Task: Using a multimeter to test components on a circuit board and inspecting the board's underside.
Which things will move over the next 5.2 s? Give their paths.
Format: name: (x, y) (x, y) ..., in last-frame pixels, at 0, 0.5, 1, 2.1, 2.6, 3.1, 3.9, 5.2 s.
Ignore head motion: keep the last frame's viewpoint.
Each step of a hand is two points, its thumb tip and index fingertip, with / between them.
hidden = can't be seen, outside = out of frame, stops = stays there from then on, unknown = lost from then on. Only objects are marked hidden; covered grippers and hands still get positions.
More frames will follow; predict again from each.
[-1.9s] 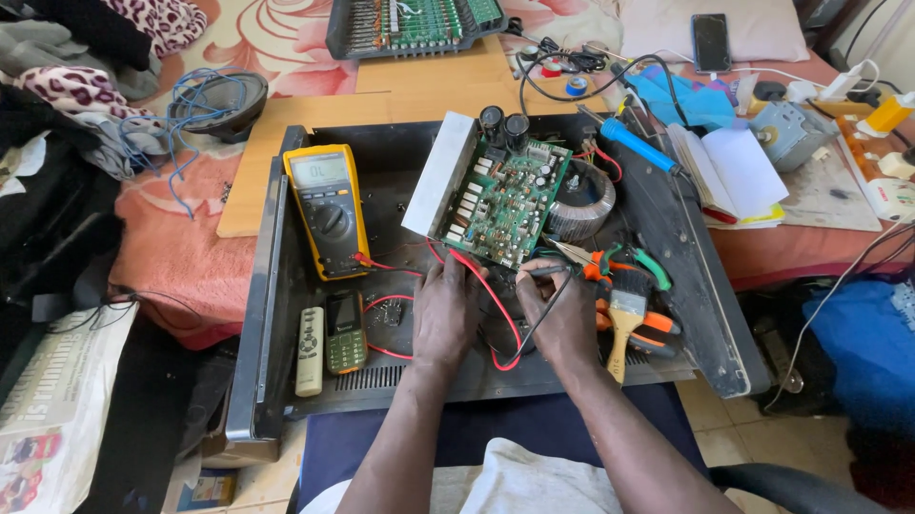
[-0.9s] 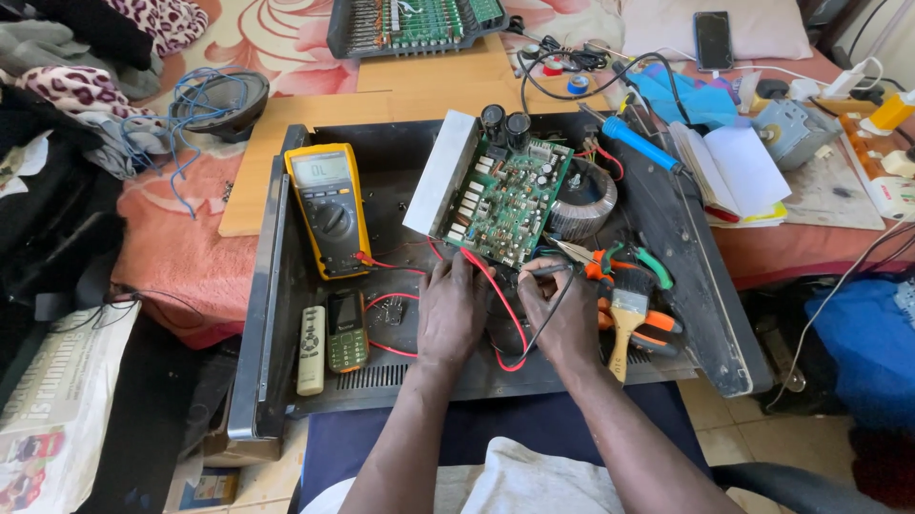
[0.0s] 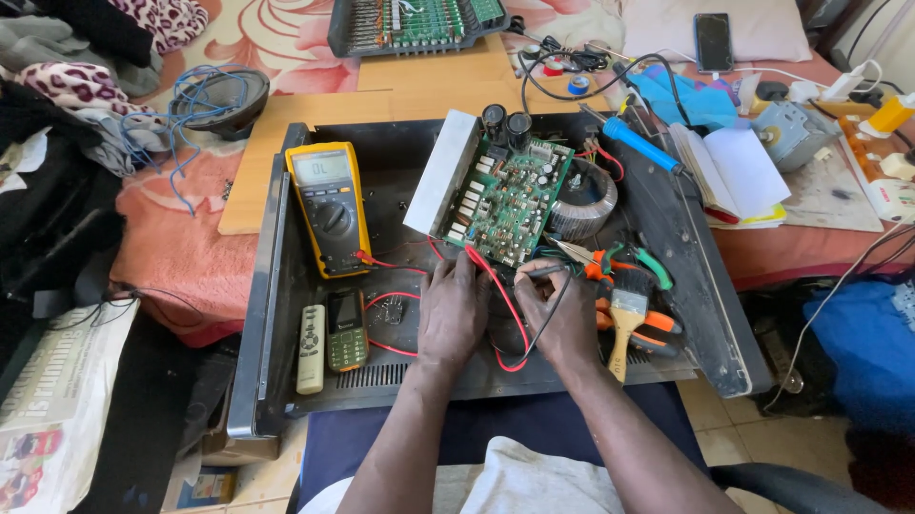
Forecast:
red multimeter probe: (479, 260) (479, 260) (479, 261) (480, 262) (478, 262) (479, 264) (464, 261) (461, 280)
left hand: (497, 274)/(477, 280) (495, 275)/(477, 280) (494, 275)/(476, 280) (493, 276)/(478, 279) (493, 276)/(478, 277) (492, 276)/(478, 277) (486, 271)/(474, 270) (482, 285)/(477, 274)

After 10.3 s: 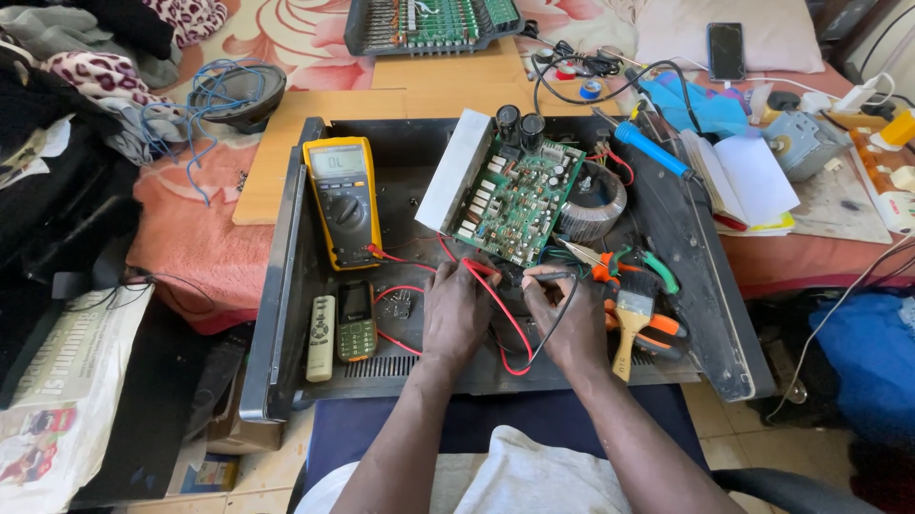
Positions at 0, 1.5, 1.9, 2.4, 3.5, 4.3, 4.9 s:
red multimeter probe: (480, 267) (465, 270) (463, 272) (464, 272) (466, 268) (461, 268) (441, 269)
black multimeter probe: (549, 276) (566, 272) (546, 275) (545, 275) (562, 288) (477, 271) (447, 278)
left hand: (499, 276)/(493, 273) (485, 273)/(477, 265) (484, 278)/(474, 268) (483, 276)/(475, 268) (483, 264)/(481, 254) (480, 274)/(475, 254) (465, 268)/(457, 259)
right hand: (525, 280)/(524, 271) (542, 275)/(537, 273) (524, 279)/(523, 268) (524, 276)/(524, 266) (528, 274)/(540, 280) (505, 279)/(508, 258) (491, 285)/(497, 281)

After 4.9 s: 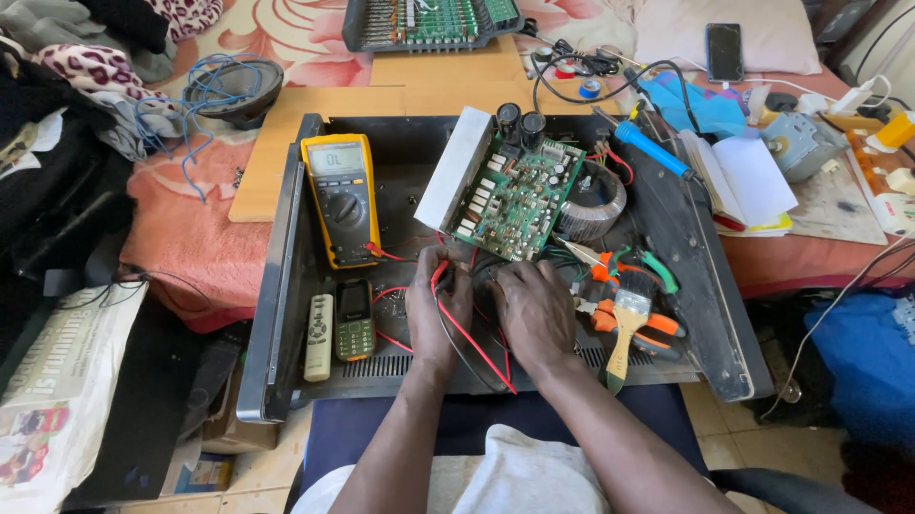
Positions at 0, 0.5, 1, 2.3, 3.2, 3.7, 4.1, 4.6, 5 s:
red multimeter probe: (440, 268) (444, 269) (446, 269) (462, 276) (460, 275) (459, 278) (512, 280) (523, 270) (483, 279)
black multimeter probe: (446, 277) (449, 278) (448, 281) (462, 287) (460, 286) (467, 287) (497, 293) (497, 293) (504, 291)
left hand: (465, 268)/(457, 258) (465, 269)/(458, 260) (465, 259)/(465, 256) (491, 267)/(489, 277) (489, 267)/(489, 275) (482, 259)/(481, 238) (512, 291)/(501, 251) (499, 281)/(490, 253) (497, 291)/(492, 259)
right hand: (490, 284)/(496, 280) (497, 284)/(495, 281) (504, 282)/(501, 273) (514, 278)/(513, 266) (509, 286)/(508, 276) (499, 284)/(497, 264) (511, 282)/(510, 273) (511, 274)/(509, 258) (501, 293)/(484, 270)

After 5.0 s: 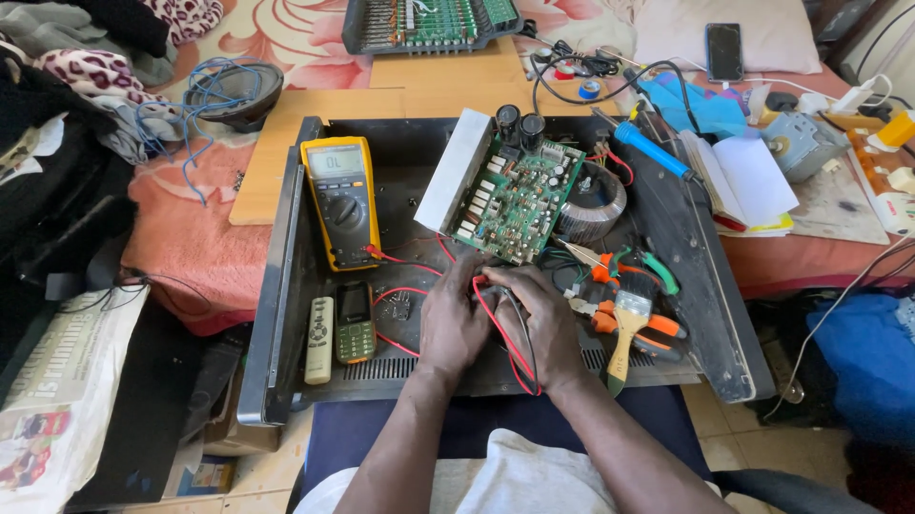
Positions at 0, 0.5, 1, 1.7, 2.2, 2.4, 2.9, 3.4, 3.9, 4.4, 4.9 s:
red multimeter probe: (482, 280) (484, 283) (502, 283) (464, 289) (467, 288) (467, 287) (467, 287) (466, 287) (467, 287) (462, 281) (468, 276)
black multimeter probe: (503, 291) (510, 291) (525, 280) (573, 280) (571, 282) (572, 281) (574, 281) (573, 280) (574, 281) (574, 279) (577, 274)
left hand: (496, 291)/(491, 259) (500, 294)/(499, 274) (511, 298)/(501, 286) (486, 269)/(473, 274) (489, 274)/(477, 276) (490, 274)/(478, 277) (489, 275)/(479, 278) (489, 275)/(479, 278) (488, 274)/(479, 278) (479, 267)/(474, 261) (484, 267)/(474, 260)
right hand: (500, 293)/(483, 271) (499, 292)/(488, 275) (504, 284)/(502, 285) (547, 266)/(556, 275) (542, 267)/(547, 273) (545, 266)/(548, 273) (545, 267)/(546, 273) (545, 265)/(545, 273) (547, 266)/(546, 273) (550, 264)/(550, 270) (550, 258)/(550, 263)

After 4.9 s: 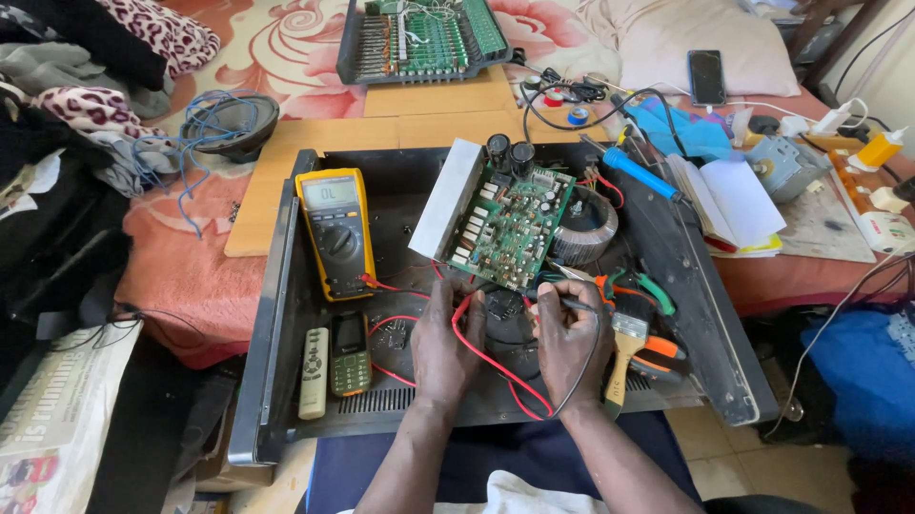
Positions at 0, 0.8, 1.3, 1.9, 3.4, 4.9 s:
red multimeter probe: (463, 307) (431, 246) (416, 259) (411, 276) (417, 273) (419, 271)
black multimeter probe: (572, 303) (556, 280) (558, 278) (550, 278) (519, 282) (522, 278)
left hand: (479, 298)/(468, 291) (461, 234)/(426, 208) (451, 243)/(423, 231) (444, 257)/(412, 249) (440, 248)/(412, 243) (437, 250)/(414, 247)
right hand: (544, 288)/(545, 292) (551, 266)/(547, 251) (543, 281)/(555, 252) (541, 283)/(541, 251) (492, 322)/(501, 307) (514, 307)/(521, 304)

